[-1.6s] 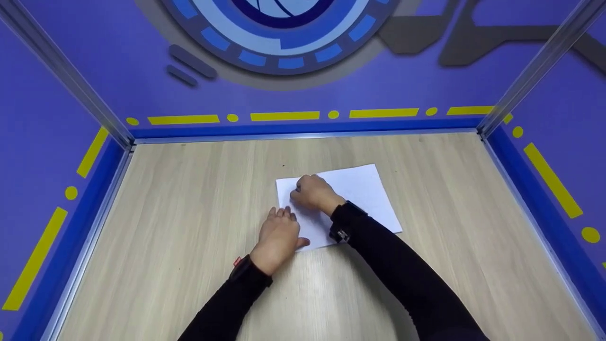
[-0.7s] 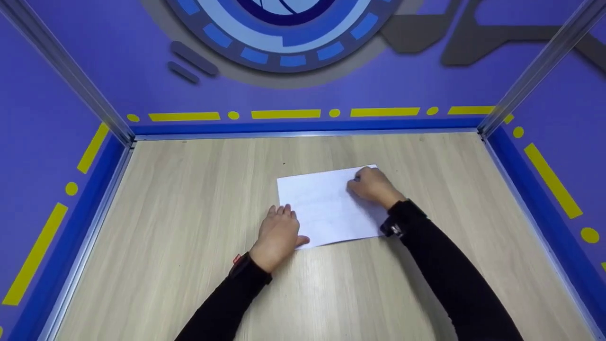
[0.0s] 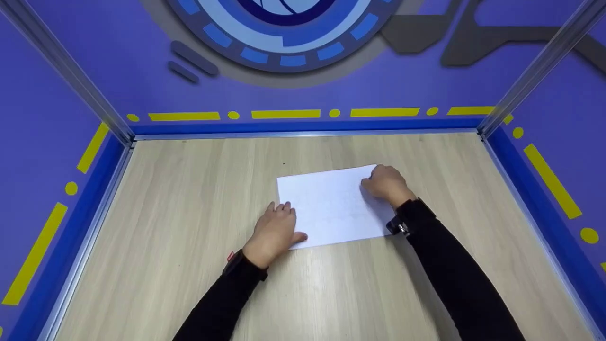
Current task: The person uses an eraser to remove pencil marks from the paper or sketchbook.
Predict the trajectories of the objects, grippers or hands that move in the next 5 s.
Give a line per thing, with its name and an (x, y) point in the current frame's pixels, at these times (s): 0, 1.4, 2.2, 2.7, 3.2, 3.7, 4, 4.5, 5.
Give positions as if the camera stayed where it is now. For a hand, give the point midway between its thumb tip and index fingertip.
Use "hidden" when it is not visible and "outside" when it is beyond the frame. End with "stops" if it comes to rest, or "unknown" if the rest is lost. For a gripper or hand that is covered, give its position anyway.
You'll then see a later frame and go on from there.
small blue eraser: hidden (323, 187) (377, 182) (320, 185) (301, 184) (353, 176) (373, 175) (366, 178) (307, 181)
right hand: (372, 188) (325, 197) (376, 189) (322, 198) (303, 194) (354, 189) (372, 184) (366, 189) (308, 192)

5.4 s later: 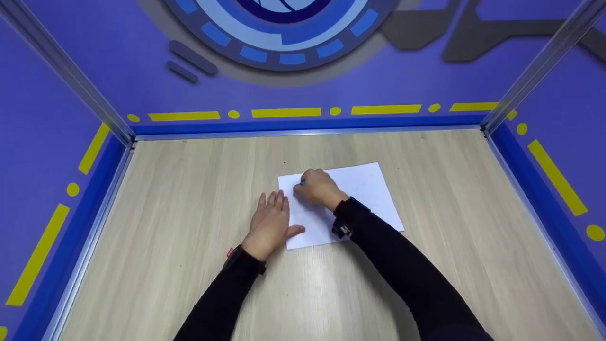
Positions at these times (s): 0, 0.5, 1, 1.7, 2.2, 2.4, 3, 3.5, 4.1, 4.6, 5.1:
small blue eraser: (303, 182) (355, 175) (378, 174) (317, 187) (304, 189) (321, 187) (383, 180) (384, 182) (323, 188) (298, 191) (349, 184)
right hand: (305, 190) (357, 187) (377, 181) (319, 198) (308, 200) (323, 198) (380, 188) (382, 190) (325, 199) (301, 201) (351, 197)

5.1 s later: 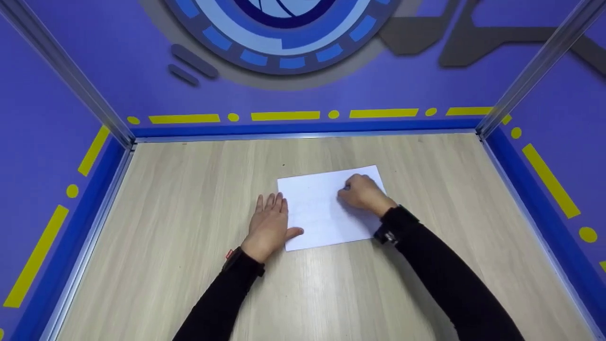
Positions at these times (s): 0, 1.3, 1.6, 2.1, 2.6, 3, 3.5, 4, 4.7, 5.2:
small blue eraser: (347, 187) (311, 186) (295, 187) (349, 181) (385, 181) (383, 182) (372, 180) (303, 192) (314, 193) (369, 190)
right hand: (350, 199) (312, 197) (298, 198) (351, 193) (383, 189) (382, 193) (369, 190) (306, 204) (316, 201) (369, 202)

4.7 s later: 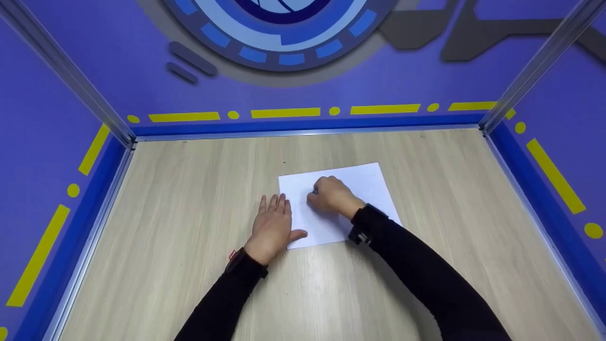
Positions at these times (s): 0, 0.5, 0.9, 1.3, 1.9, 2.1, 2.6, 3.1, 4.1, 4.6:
small blue eraser: (315, 190) (370, 187) (386, 187) (362, 189) (300, 193) (299, 193) (337, 191) (389, 189) (315, 192) (312, 192)
right hand: (317, 199) (371, 199) (387, 198) (362, 200) (301, 207) (301, 209) (339, 205) (391, 200) (318, 205) (314, 206)

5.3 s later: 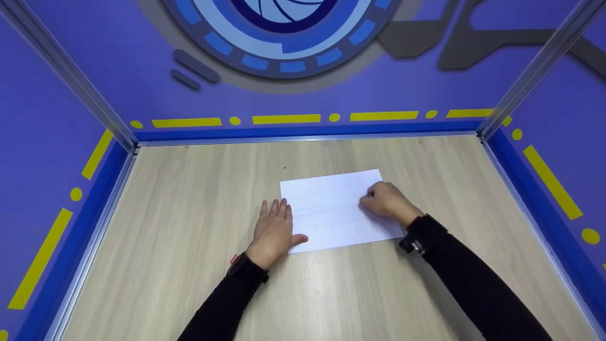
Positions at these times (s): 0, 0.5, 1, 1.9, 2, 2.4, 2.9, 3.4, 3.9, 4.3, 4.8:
small blue eraser: (369, 194) (391, 193) (342, 193) (327, 193) (328, 194) (332, 194) (382, 192) (373, 193) (336, 189) (298, 193) (331, 185)
right hand: (373, 205) (391, 204) (344, 204) (330, 207) (330, 207) (335, 208) (384, 204) (376, 207) (337, 204) (301, 203) (335, 197)

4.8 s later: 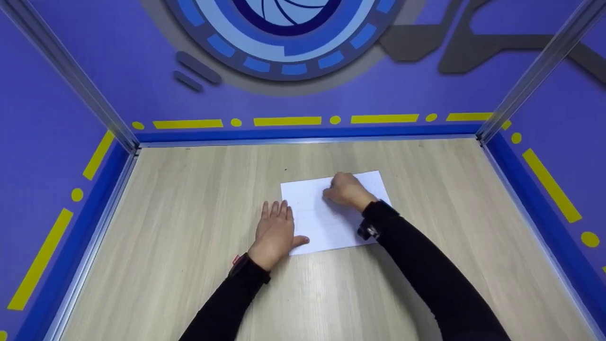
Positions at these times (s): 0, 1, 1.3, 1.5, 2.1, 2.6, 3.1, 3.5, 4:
small blue eraser: (331, 187) (364, 184) (335, 185) (313, 188) (309, 185) (364, 179) (381, 178) (342, 189) (300, 194)
right hand: (336, 199) (361, 196) (335, 197) (314, 200) (311, 199) (364, 191) (380, 191) (344, 201) (304, 208)

